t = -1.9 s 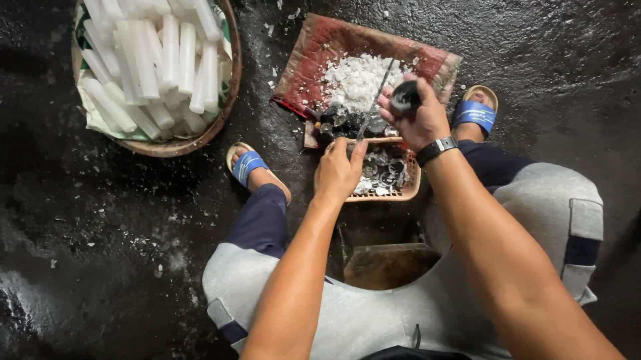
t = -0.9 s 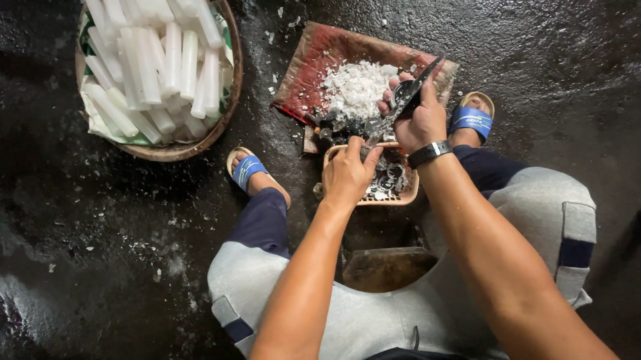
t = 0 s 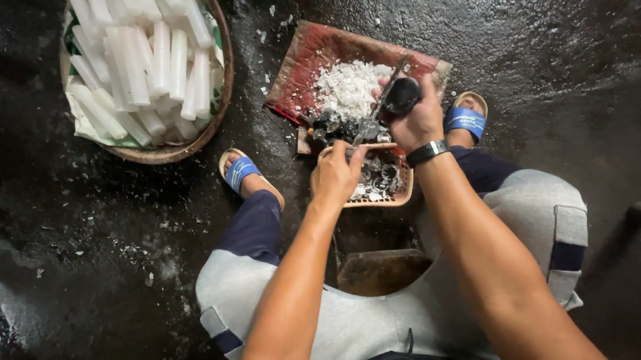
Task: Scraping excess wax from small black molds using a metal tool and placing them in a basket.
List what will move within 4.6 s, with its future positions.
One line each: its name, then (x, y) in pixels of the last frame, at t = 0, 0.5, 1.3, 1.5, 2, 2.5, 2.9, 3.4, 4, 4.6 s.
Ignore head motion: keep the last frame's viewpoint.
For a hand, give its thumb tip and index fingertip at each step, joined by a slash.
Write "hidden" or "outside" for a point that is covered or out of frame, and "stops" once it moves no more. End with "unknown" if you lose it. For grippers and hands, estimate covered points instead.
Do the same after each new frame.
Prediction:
long metal knife: (375, 113) (384, 112) (387, 120) (393, 121) (393, 120) (385, 112) (375, 117) (363, 96) (387, 115) (373, 115)
small round black mold: (401, 96) (400, 91) (398, 93) (397, 94) (399, 94) (392, 102) (389, 110) (391, 98) (396, 90) (390, 103)
left hand: (367, 150)/(352, 153) (368, 155)/(354, 153) (374, 153)/(365, 156) (378, 154)/(367, 153) (381, 151)/(367, 149) (371, 147)/(354, 149) (363, 144)/(345, 144) (352, 130)/(339, 136) (375, 149)/(361, 146) (358, 146)/(340, 142)
right hand: (429, 74)/(398, 73) (416, 77)/(399, 74) (445, 63)/(389, 72) (436, 65)/(389, 68) (440, 59)/(403, 76) (424, 63)/(393, 90) (413, 67)/(406, 94) (416, 70)/(385, 76) (430, 58)/(394, 72) (416, 67)/(379, 88)

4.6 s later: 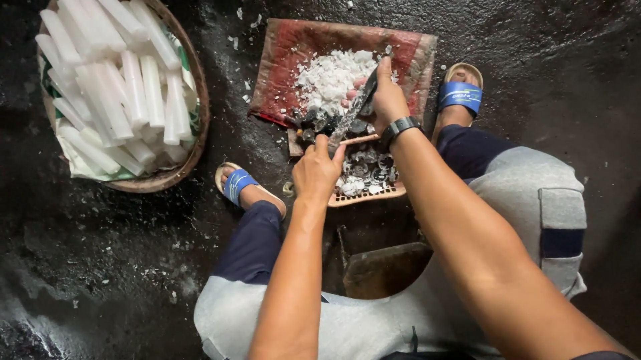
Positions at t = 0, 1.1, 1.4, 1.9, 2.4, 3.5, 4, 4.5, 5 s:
long metal knife: (354, 111) (356, 97) (343, 105) (339, 95) (326, 101) (337, 90) (381, 97) (365, 100) (344, 92)
small round black mold: (367, 98) (370, 82) (369, 87) (366, 91) (359, 93) (369, 81) (380, 74) (375, 87) (378, 86)
left hand: (343, 147)/(324, 145) (344, 141)/(328, 142) (335, 143)/(327, 149) (334, 139)/(323, 145) (332, 141)/(318, 145) (334, 135)/(322, 137) (376, 136)/(364, 137) (357, 136)/(339, 137) (339, 131)/(325, 136)
right hand: (387, 56)/(354, 84) (371, 84)/(356, 69) (368, 79)/(370, 73) (369, 86)/(373, 77) (362, 86)/(371, 77) (373, 86)/(379, 70) (418, 38)/(373, 54) (392, 47)/(365, 74) (381, 76)/(373, 68)

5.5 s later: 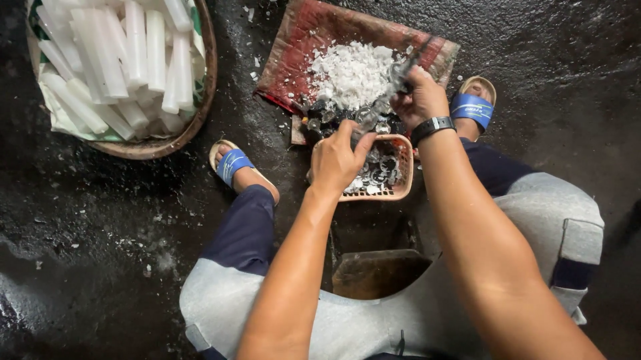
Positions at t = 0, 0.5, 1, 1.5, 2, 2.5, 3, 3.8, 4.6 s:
long metal knife: (387, 97) (365, 97) (391, 92) (376, 89) (349, 88) (317, 69) (259, 97) (349, 84) (384, 108)
small round black mold: (403, 79) (393, 83) (392, 80) (399, 73) (406, 75) (402, 94) hidden hidden hidden
left hand: (374, 136)/(358, 132) (364, 131)/(349, 130) (375, 129)/(361, 128) (362, 129)/(345, 135) (345, 126)/(335, 135) (315, 126)/(297, 118) (261, 159)/(253, 146) (328, 154)/(308, 142) (356, 177)/(343, 162)
right hand: (402, 77)/(418, 71) (388, 79)/(392, 81) (414, 55)/(375, 66) (428, 57)/(391, 53) (413, 69)/(405, 61) (398, 88)/(408, 85) (394, 157)/(390, 154) (373, 168)/(386, 157) (441, 87)/(418, 85)

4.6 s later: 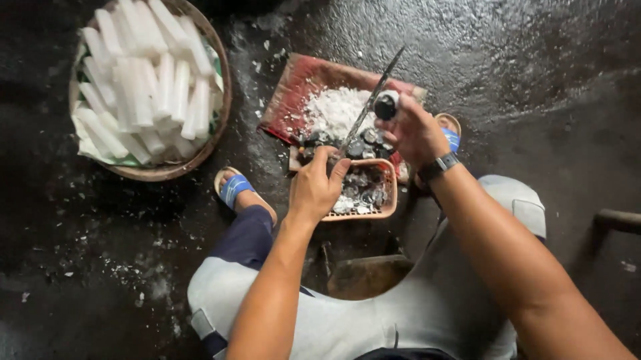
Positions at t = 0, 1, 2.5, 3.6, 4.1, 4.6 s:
long metal knife: (366, 110) (382, 118) (350, 121) (357, 121) (387, 111) (386, 116)
small round black mold: (386, 105) (389, 109) (368, 112) (376, 100) (386, 98) (392, 95)
left hand: (347, 161)/(337, 156) (369, 157)/(354, 154) (348, 148)/(338, 151) (358, 145)/(353, 148) (378, 155)/(369, 153) (376, 153)/(365, 153)
right hand: (404, 93)/(389, 95) (411, 84)/(380, 95) (367, 114)/(362, 99) (388, 86)/(360, 84) (414, 71)/(371, 82) (412, 66)/(382, 84)

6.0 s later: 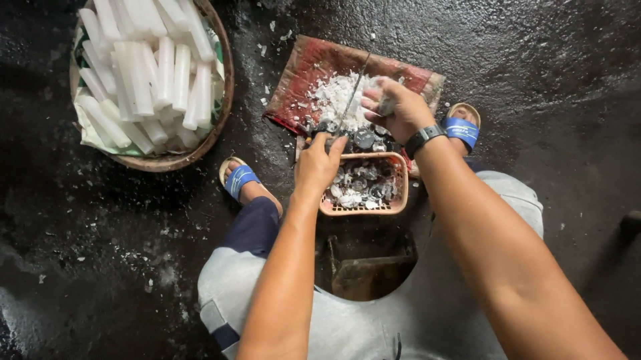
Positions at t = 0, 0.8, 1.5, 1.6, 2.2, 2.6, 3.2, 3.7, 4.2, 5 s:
long metal knife: (349, 106) (355, 100) (370, 91) (370, 89) (388, 92) (393, 100) (383, 106) (367, 98) (371, 90) (370, 100)
small round black mold: (387, 103) (381, 87) (376, 77) (380, 72) (397, 64) (403, 66) (402, 82) (382, 88) (387, 90) (382, 89)
left hand: (345, 138)/(335, 141) (351, 134)/(341, 142) (360, 136)/(347, 138) (361, 134)/(347, 134) (374, 137)/(362, 138) (383, 141)/(373, 139) (372, 140)/(352, 144) (357, 135)/(342, 140) (360, 138)/(347, 139) (359, 142)/(345, 142)
right hand: (377, 85)/(376, 80) (380, 91)/(375, 63) (386, 74)/(375, 72) (379, 79)/(377, 64) (406, 55)/(390, 42) (438, 28)/(402, 48) (426, 42)/(397, 65) (384, 90)/(373, 69) (387, 91)/(384, 71) (383, 81)/(385, 83)

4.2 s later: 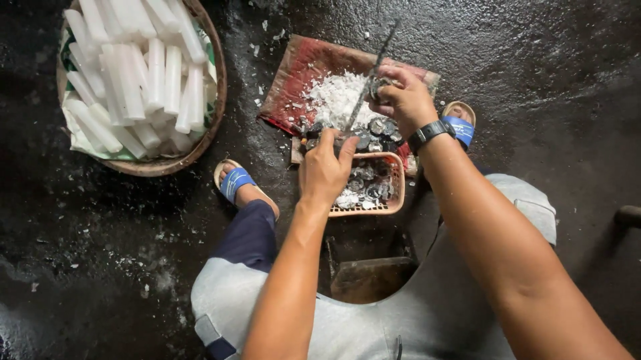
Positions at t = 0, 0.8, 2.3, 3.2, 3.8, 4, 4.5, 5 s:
long metal knife: (365, 92) (363, 102) (281, 79) (273, 85) (369, 92) (367, 101) (374, 101) (347, 97)
small round black mold: hidden hidden hidden (372, 157) (389, 93) (394, 96) (371, 95) (375, 103)
left hand: (354, 141)/(341, 142) (353, 145)/(339, 144) (288, 129)/(293, 128) (279, 128)/(290, 124) (357, 142)/(347, 145) (360, 142)/(350, 140) (364, 144)/(353, 144) (345, 137)/(336, 139)
right hand: (380, 92)/(377, 71) (376, 82)/(378, 84) (384, 197)/(383, 194) (371, 168)/(381, 155) (408, 76)/(388, 81) (409, 71)/(395, 86) (378, 101)/(363, 80) (376, 107)/(366, 86)

